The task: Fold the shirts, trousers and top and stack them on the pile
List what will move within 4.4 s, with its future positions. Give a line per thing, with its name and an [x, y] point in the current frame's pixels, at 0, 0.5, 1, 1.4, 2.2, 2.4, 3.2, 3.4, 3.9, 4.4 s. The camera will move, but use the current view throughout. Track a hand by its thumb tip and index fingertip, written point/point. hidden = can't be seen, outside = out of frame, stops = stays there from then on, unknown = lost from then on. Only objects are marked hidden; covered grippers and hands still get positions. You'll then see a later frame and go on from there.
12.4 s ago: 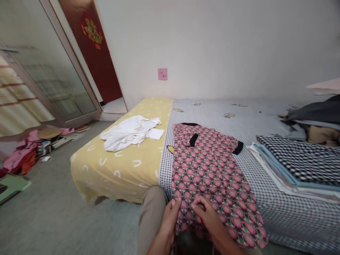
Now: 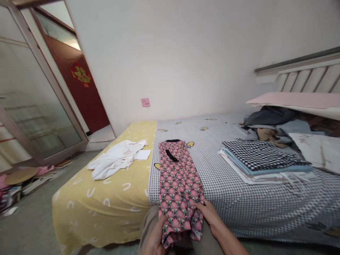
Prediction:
pink floral top with black trim: [179, 186] [182, 199] [188, 219] [188, 219] [179, 180] [180, 180] [182, 183] [180, 184] [182, 183] [181, 181]
right hand: [193, 201]/[192, 198] [209, 207]/[205, 199] [243, 254]/[236, 247] [219, 233]/[202, 227] [194, 181]/[190, 183] [196, 180]/[190, 176] [200, 194]/[199, 190] [200, 190]/[202, 192] [204, 190]/[207, 190] [203, 179]/[203, 177]

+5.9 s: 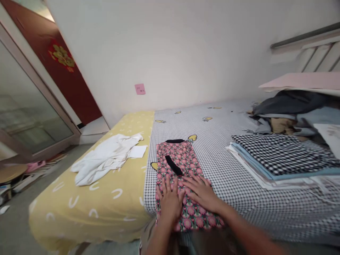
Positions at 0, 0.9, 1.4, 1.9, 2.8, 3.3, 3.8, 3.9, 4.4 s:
pink floral top with black trim: [182, 181] [182, 181] [181, 182] [184, 197] [178, 167] stops
left hand: [180, 187]/[175, 176] [154, 203]/[165, 192] [160, 188]/[167, 181] [158, 203]/[162, 201] [166, 166]/[165, 164] [160, 163]/[159, 163] [162, 176]/[154, 164] [160, 176]/[153, 166] [159, 168]/[158, 156]
right hand: [188, 189]/[181, 179] [207, 197]/[190, 189] [200, 190]/[191, 186] [207, 203]/[205, 204] [192, 155]/[192, 152] [173, 168]/[171, 159] [173, 171]/[172, 162] stops

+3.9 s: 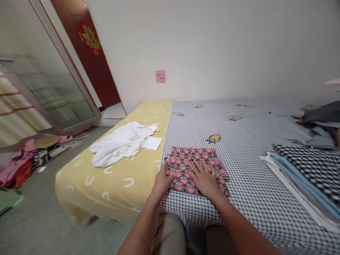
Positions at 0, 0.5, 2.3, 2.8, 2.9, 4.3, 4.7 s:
left hand: [174, 175]/[166, 161] [175, 166]/[175, 153] [186, 164]/[181, 155] [186, 164]/[182, 155] [186, 164]/[182, 155] [180, 177]/[175, 166] [169, 189]/[166, 176]
right hand: [188, 172]/[188, 162] [187, 172]/[187, 162] [216, 158]/[214, 167] [213, 164]/[218, 166] [213, 168]/[213, 167] [203, 166]/[200, 158] [218, 180]/[214, 168]

